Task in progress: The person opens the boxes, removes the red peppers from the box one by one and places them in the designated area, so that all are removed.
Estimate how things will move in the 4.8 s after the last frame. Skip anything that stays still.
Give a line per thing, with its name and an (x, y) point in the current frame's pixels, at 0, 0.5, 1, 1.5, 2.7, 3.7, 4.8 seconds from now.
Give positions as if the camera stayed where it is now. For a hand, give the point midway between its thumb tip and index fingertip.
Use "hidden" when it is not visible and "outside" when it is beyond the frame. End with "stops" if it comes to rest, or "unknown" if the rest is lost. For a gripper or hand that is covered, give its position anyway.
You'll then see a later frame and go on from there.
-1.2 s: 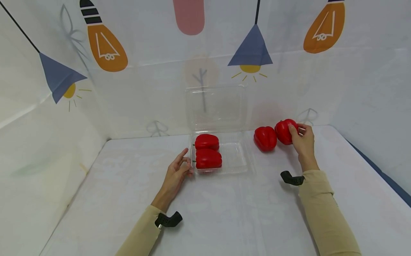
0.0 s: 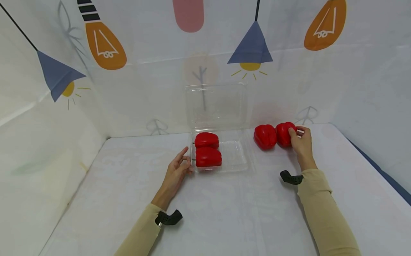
right hand: (300, 127) (298, 127) (297, 128) (300, 123) (286, 119) (262, 125) (232, 147)

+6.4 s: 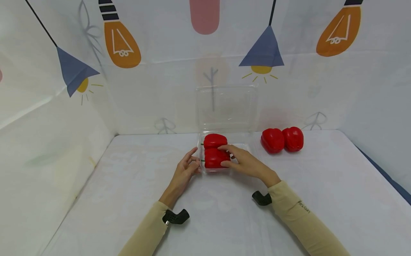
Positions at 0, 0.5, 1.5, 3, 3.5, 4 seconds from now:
red bell pepper: (217, 159) (218, 158) (218, 156) (232, 146) (237, 150) (245, 151)
right hand: (221, 158) (222, 155) (224, 152) (238, 145) (241, 148) (246, 148)

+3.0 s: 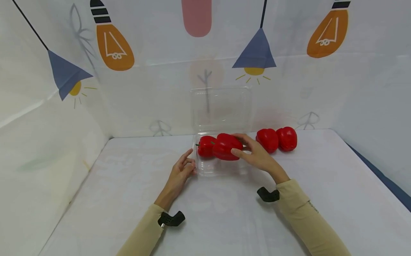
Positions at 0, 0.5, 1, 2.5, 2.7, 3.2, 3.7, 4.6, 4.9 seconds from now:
red bell pepper: (227, 146) (232, 151) (240, 151) (261, 149) (264, 150) (271, 150) (275, 155) (279, 160) (277, 159)
right hand: (232, 146) (236, 148) (241, 148) (264, 145) (267, 145) (276, 146) (280, 151) (284, 155) (282, 155)

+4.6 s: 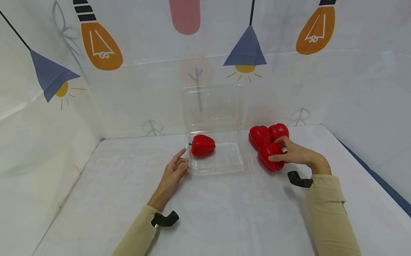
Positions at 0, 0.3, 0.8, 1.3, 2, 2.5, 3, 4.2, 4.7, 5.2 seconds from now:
right hand: (276, 152) (274, 152) (272, 151) (272, 150) (272, 149) (274, 140) (270, 137) (248, 141) (240, 144) (231, 147)

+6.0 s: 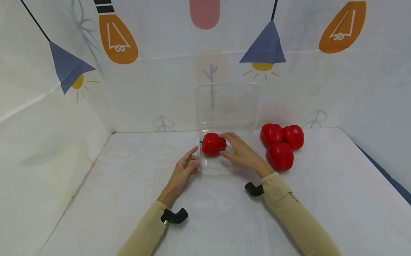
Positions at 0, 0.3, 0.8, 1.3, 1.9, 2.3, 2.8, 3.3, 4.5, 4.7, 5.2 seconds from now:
red bell pepper: (214, 144) (214, 144) (213, 145) (213, 145) (214, 148) (215, 150) (226, 147) (245, 142) (272, 137) (276, 137) (284, 137)
right hand: (220, 146) (213, 144) (209, 144) (210, 144) (211, 147) (213, 150) (226, 148) (248, 141) (280, 132) (283, 132) (294, 130)

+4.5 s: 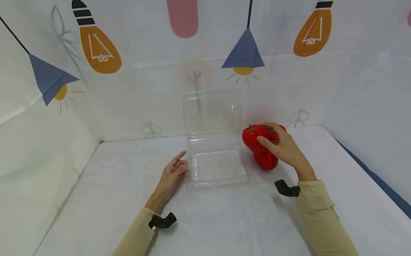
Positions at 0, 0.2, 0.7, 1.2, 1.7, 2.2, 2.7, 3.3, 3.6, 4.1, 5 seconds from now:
red bell pepper: (256, 137) (259, 137) (266, 137) (276, 138) (281, 139) (285, 141) (287, 143) (289, 147) (290, 151) (290, 154) (290, 154)
right hand: (262, 132) (265, 132) (275, 130) (285, 130) (290, 131) (293, 132) (296, 134) (296, 139) (296, 142) (296, 145) (294, 146)

